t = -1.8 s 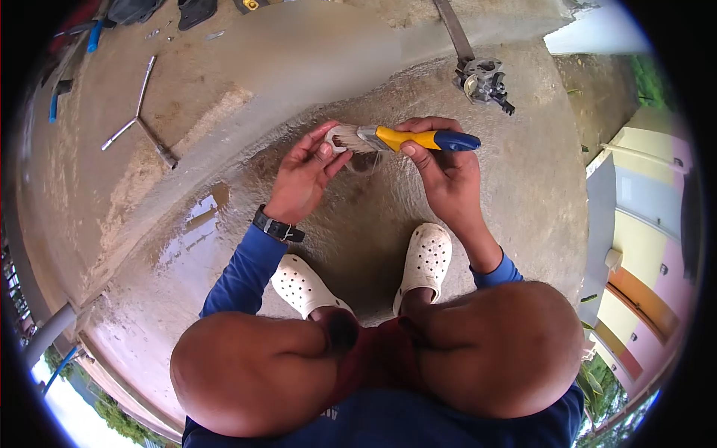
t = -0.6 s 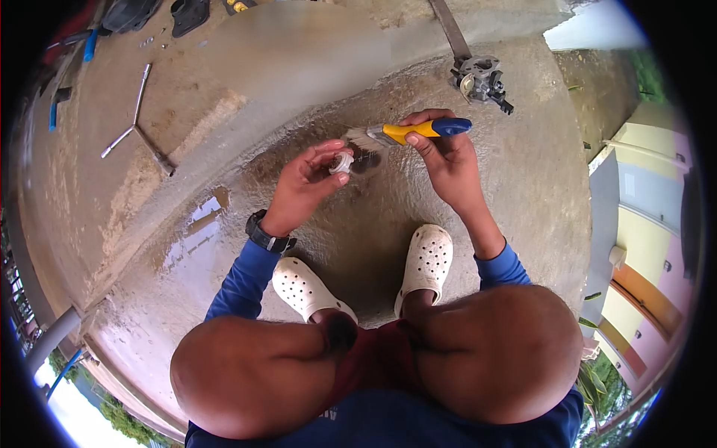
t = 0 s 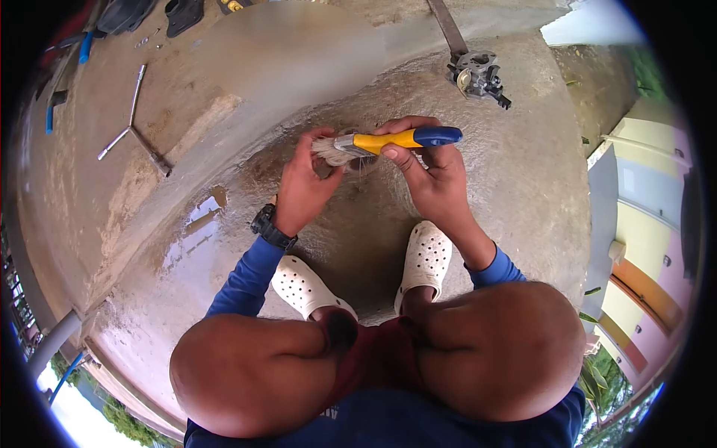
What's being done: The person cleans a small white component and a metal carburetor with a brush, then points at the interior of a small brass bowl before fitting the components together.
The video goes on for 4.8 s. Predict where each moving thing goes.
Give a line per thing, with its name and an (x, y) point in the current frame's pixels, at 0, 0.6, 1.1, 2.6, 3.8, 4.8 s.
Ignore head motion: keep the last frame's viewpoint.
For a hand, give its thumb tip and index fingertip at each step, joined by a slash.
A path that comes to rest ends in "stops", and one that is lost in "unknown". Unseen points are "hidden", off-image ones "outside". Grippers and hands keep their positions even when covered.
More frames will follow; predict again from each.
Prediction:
yellow and blue paintbrush: (383, 142) (384, 146) (390, 140) (374, 151) (403, 126) (405, 125)
small white plastic float ring: (324, 151) (331, 153) (333, 156) (337, 160) (323, 147) (347, 147)
left hand: (341, 166)/(330, 130) (338, 159)/(334, 125) (341, 166)/(334, 132) (347, 173)/(339, 143) (340, 157)/(331, 123) (349, 151)/(349, 124)
right hand: (392, 143)/(400, 125) (390, 148)/(396, 135) (387, 154)/(392, 138) (383, 159)/(373, 142) (398, 133)/(405, 115) (400, 126)/(411, 108)

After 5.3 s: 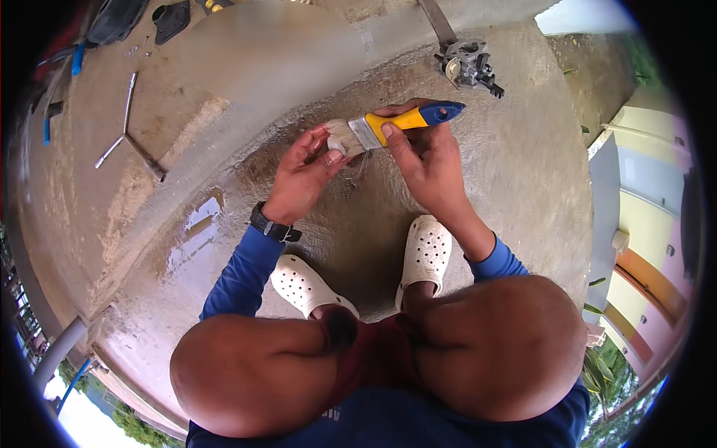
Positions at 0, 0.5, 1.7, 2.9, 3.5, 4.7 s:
yellow and blue paintbrush: (394, 124) (391, 131) (391, 141) (357, 165) (341, 177) (375, 144)
small white plastic float ring: (335, 143) (331, 147) (326, 144) (326, 148) (312, 141) (328, 146)
left hand: (336, 147)/(336, 120) (332, 152)/(333, 125) (326, 157)/(324, 121) (326, 164)/(333, 126) (313, 158)/(320, 119) (338, 159)/(335, 130)
right hand: (383, 129)/(393, 107) (386, 134)/(396, 112) (391, 153)/(387, 127) (359, 185)/(327, 144) (359, 179)/(321, 140) (374, 151)/(378, 139)

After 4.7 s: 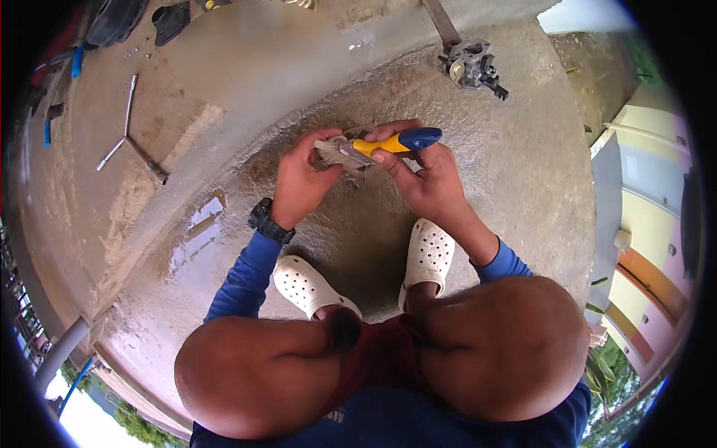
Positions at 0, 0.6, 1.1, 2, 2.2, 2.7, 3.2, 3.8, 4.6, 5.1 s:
yellow and blue paintbrush: (379, 147) (390, 137) (379, 151) (392, 130) (380, 144) (407, 131) (402, 137) (391, 145) (428, 142) (428, 145)
small white plastic float ring: (330, 148) (330, 152) (330, 154) (329, 157) (333, 157) (329, 149) (329, 147) (328, 144) (302, 93) (236, 58)
left hand: (341, 161)/(338, 131) (343, 160)/(337, 132) (349, 169)/(345, 141) (346, 165)/(336, 139) (349, 162)/(341, 138) (345, 160)/(337, 136) (325, 153)/(330, 130) (333, 155)/(332, 124) (304, 105)/(291, 77) (233, 62)/(224, 47)
right hand: (377, 153)/(382, 141) (386, 146)/(391, 132) (383, 152)/(387, 133) (388, 139)/(393, 120) (384, 153)/(387, 135) (401, 138)/(404, 123) (405, 143)/(414, 121) (393, 158)/(401, 142) (423, 145)/(433, 130) (426, 148)/(433, 133)

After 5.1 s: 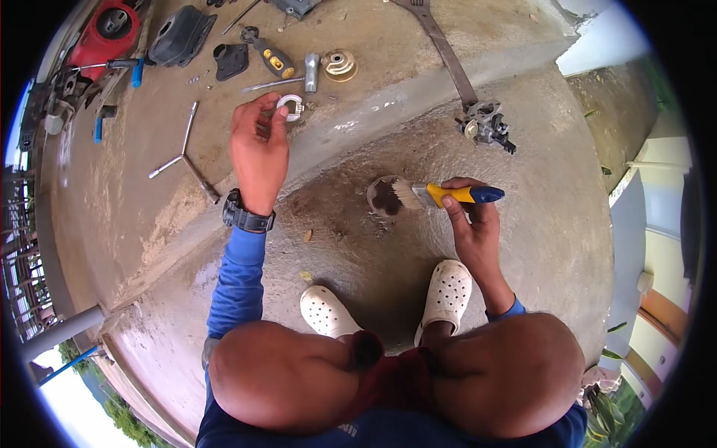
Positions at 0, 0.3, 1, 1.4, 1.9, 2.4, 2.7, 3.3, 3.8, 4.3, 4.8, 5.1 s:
yellow and blue paintbrush: (446, 195) (435, 198) (391, 201) (391, 200) (389, 200) (411, 191) (381, 205) (395, 180) (398, 182) (378, 192) (415, 177) (427, 179)
metal carburetor: (485, 124) (485, 124) (498, 126) (497, 124) (438, 125) (358, 192) (354, 197) (348, 186) (343, 195) (331, 192) (337, 193) (342, 198)
left hand: (288, 111)/(280, 97) (409, 97)/(408, 60) (485, 127)/(501, 105) (487, 133)/(502, 112) (423, 139)/(431, 111) (334, 196)/(344, 177) (332, 200)/(341, 175) (349, 198)/(343, 167) (331, 193)/(336, 176) (316, 191)/(340, 175) (342, 192)/(337, 177) (344, 188)/(345, 180)
right hand: (443, 197)/(451, 184) (432, 202)/(442, 189) (399, 210)/(396, 195) (399, 207)/(396, 192) (394, 207)/(394, 192) (407, 197)/(414, 183) (385, 210)/(386, 192) (391, 189)/(394, 172) (389, 191)/(396, 173) (386, 197)/(387, 183) (403, 180)/(414, 171) (410, 183)/(422, 174)

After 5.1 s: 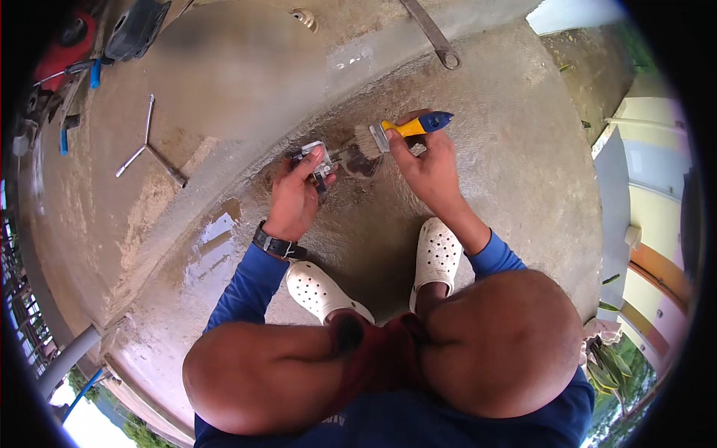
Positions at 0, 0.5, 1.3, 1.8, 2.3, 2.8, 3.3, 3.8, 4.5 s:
yellow and blue paintbrush: (403, 130) (388, 137) (399, 137) (397, 138) (373, 141) (409, 115) (371, 145) (393, 133) (406, 139)
metal carburetor: (315, 162) (313, 162) (326, 146) (327, 139) (327, 143) (335, 157) (330, 150) (334, 150) (322, 146)
left hand: (315, 150)/(315, 143) (311, 149)/(306, 138) (342, 154)/(315, 122) (343, 148)/(315, 117) (343, 165)/(318, 118) (343, 179)/(327, 130) (335, 172)/(317, 124) (341, 166)/(318, 126) (328, 159)/(309, 121)
right hand: (385, 135)/(397, 125) (380, 146)/(386, 130) (392, 132)/(392, 135) (392, 132)/(393, 131) (371, 149)/(379, 134) (405, 123)/(402, 107) (381, 150)/(381, 133) (382, 137)/(390, 129) (395, 148)/(407, 140)

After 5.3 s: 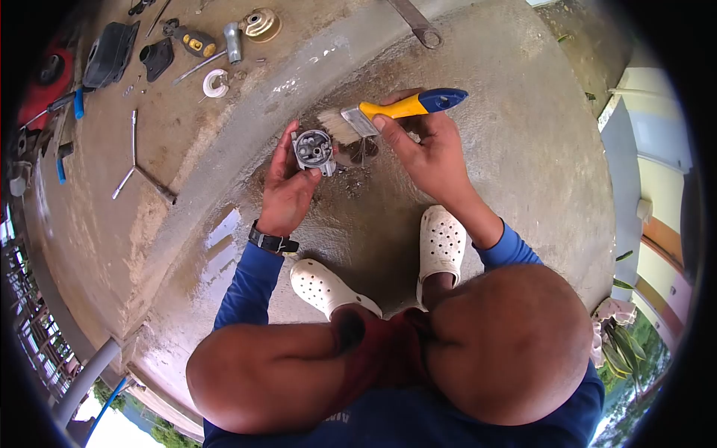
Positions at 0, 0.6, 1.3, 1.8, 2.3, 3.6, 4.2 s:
yellow and blue paintbrush: (390, 111) (352, 144) (393, 99) (352, 133) (355, 132) (345, 144) (343, 137)
metal carburetor: (314, 151) (321, 161) (303, 147) (300, 146) (309, 147) (301, 146) (302, 150)
left hand: (318, 171)/(302, 119) (319, 177)/(314, 128) (318, 161)/(291, 125) (320, 157)/(291, 123) (328, 163)/(308, 125) (317, 161)/(301, 120) (319, 166)/(306, 125)
right hand: (374, 125)/(380, 108) (357, 153)/(346, 136) (379, 108)/(387, 97) (355, 140)/(357, 122) (362, 137)/(362, 122) (354, 145)/(355, 130) (347, 149)/(345, 130)

